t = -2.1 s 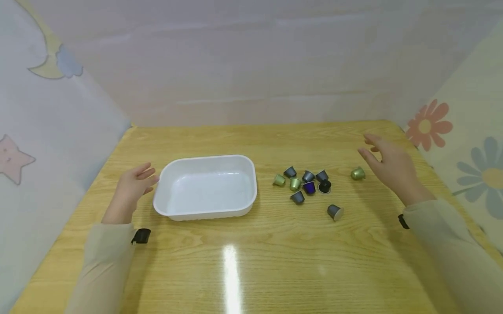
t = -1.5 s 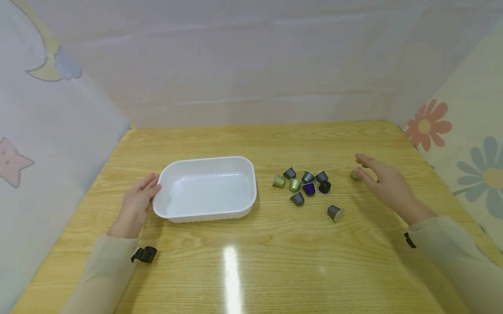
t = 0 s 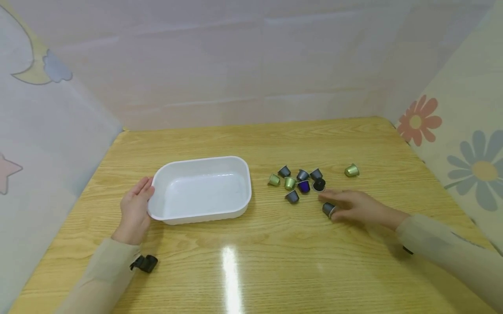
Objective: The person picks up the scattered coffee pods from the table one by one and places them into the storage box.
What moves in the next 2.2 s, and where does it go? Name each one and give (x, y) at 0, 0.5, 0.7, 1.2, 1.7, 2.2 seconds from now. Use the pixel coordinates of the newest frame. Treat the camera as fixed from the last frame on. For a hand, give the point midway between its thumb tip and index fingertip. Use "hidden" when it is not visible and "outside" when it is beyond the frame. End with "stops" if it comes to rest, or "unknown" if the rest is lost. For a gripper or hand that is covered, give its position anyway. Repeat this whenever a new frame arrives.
dark gray coffee pod: (329, 209) (329, 209) (328, 208) (319, 193) (301, 182) (286, 176)
right hand: (330, 208) (328, 211) (327, 210) (320, 195) (301, 182) (286, 176)

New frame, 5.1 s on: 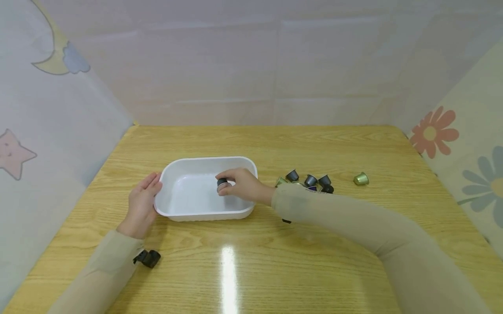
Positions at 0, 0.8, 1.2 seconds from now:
dark gray coffee pod: (223, 184) (228, 198) (228, 198)
right hand: (221, 187) (248, 179) (269, 180)

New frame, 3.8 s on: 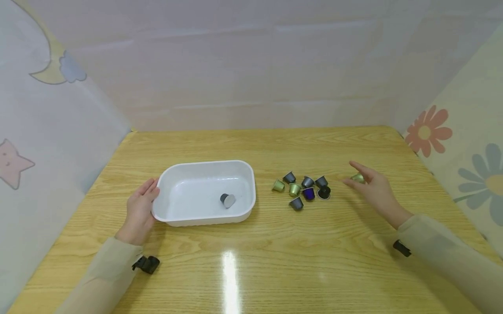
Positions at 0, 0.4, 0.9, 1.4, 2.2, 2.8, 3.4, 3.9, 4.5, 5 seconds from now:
green coffee pod: (358, 179) (358, 179) (358, 179) (358, 178) (360, 177) (356, 172) (343, 171) (330, 171) (316, 171) (302, 172)
right hand: (354, 169) (360, 170) (361, 173) (357, 176) (358, 175) (353, 169) (341, 167) (329, 168) (315, 169) (302, 170)

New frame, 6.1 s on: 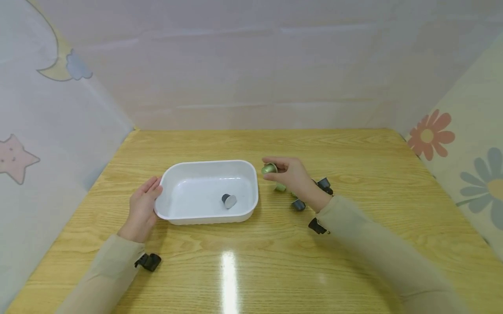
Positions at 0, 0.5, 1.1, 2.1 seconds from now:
green coffee pod: (270, 169) (257, 172) (248, 174) (237, 185)
right hand: (268, 168) (256, 171) (247, 174) (236, 175)

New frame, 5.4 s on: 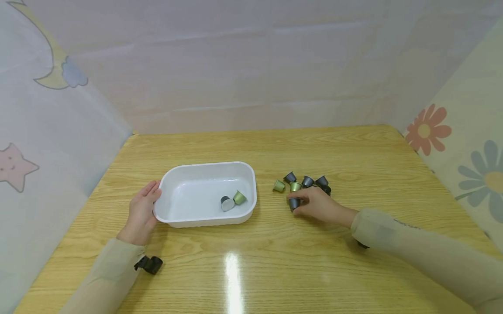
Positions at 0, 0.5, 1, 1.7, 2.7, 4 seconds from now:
dark gray coffee pod: (294, 204) (284, 198) (272, 190) (253, 184) (229, 181) (233, 188)
right hand: (295, 206) (285, 200) (273, 192) (253, 186) (228, 182) (228, 173)

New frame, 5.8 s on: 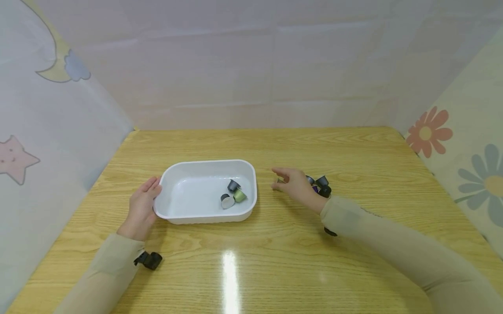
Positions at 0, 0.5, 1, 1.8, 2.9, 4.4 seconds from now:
green coffee pod: (280, 183) (278, 183) (276, 188) (275, 176) (244, 174) (212, 185)
right hand: (277, 177) (276, 181) (275, 189) (273, 177) (243, 174) (210, 188)

